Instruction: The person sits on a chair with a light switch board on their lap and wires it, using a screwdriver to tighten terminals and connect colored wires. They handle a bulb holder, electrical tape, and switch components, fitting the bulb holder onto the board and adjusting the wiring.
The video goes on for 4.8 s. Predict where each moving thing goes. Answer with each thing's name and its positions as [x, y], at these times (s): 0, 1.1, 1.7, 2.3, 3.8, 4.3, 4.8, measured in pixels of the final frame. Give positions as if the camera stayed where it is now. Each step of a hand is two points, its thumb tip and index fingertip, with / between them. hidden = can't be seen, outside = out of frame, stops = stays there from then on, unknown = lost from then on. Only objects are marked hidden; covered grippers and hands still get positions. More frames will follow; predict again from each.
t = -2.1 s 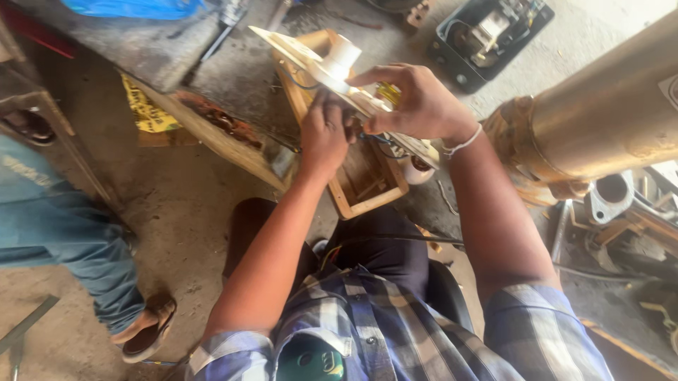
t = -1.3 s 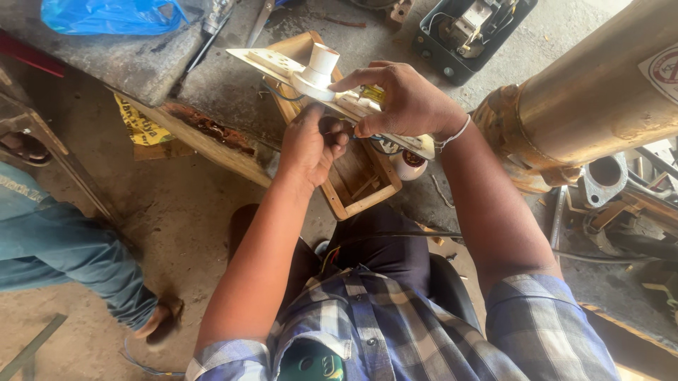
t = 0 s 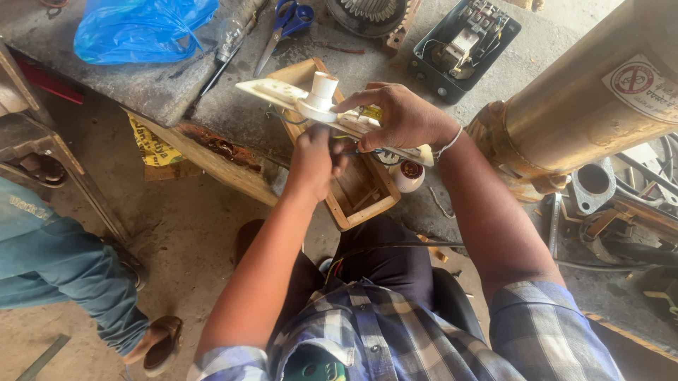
white wired bulb holder: [319, 98] [315, 101] [315, 106] [313, 114] [308, 125] stops
white holder base with orange core: [409, 174] [409, 174] [409, 174] [409, 174] [403, 233] [378, 217] [369, 206]
white dome holder cover: [408, 175] [408, 175] [408, 175] [408, 175] [415, 233] [430, 210] [421, 207]
yellow tester screwdriver: [371, 111] [371, 111] [372, 116] hidden [414, 280] hidden hidden
left hand: [324, 129]/[332, 138] [323, 130]/[333, 138] [356, 168]/[351, 171] [335, 144]/[326, 166] [399, 249]/[410, 229] [370, 220]/[374, 205] [356, 211]/[364, 195]
right hand: [367, 152]/[335, 111] [366, 150]/[335, 110] [369, 152]/[336, 115] [413, 202]/[422, 168] [433, 211]/[399, 226] [433, 208]/[428, 200] [392, 246]/[403, 180]

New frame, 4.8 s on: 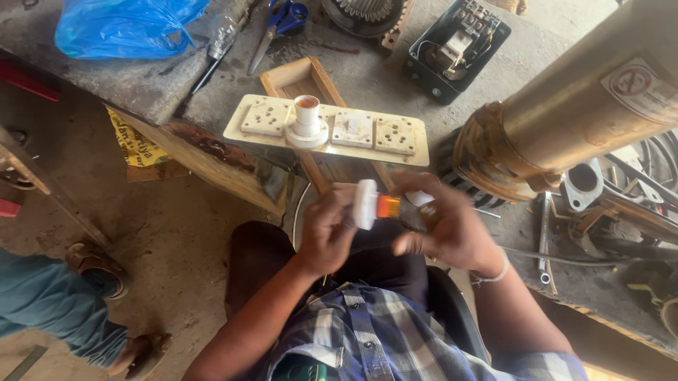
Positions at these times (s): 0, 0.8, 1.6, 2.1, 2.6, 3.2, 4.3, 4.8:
white holder base with orange core: [372, 204] [400, 86] [357, 99] stops
white dome holder cover: [420, 205] [420, 188] stops
yellow tester screwdriver: hidden [429, 89] [378, 75] [339, 115] [401, 60] [318, 104] [329, 99] [326, 104]
left hand: [357, 210]/[364, 194] [313, 86]/[303, 69] [311, 93]/[311, 92] [305, 80]/[312, 88] [311, 91]/[309, 98] [309, 111]/[305, 89] [298, 127]/[290, 116] [294, 128]/[293, 108]
right hand: [394, 243]/[403, 179] [387, 102]/[402, 80] [360, 85]/[364, 71] [347, 123]/[349, 110] [392, 100]/[394, 88] [313, 126]/[315, 98] [325, 126]/[336, 107] [326, 119]/[328, 106]

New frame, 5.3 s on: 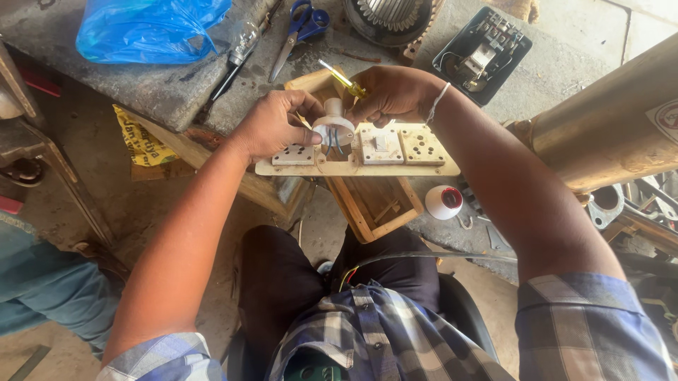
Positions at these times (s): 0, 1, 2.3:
yellow tester screwdriver: [345, 81] [348, 38] [409, 112]
left hand: [318, 143]/[320, 118] [303, 86]/[305, 73] [334, 122]/[336, 91]
right hand: [350, 122]/[349, 115] [340, 73]/[348, 46] [419, 129]/[416, 106]

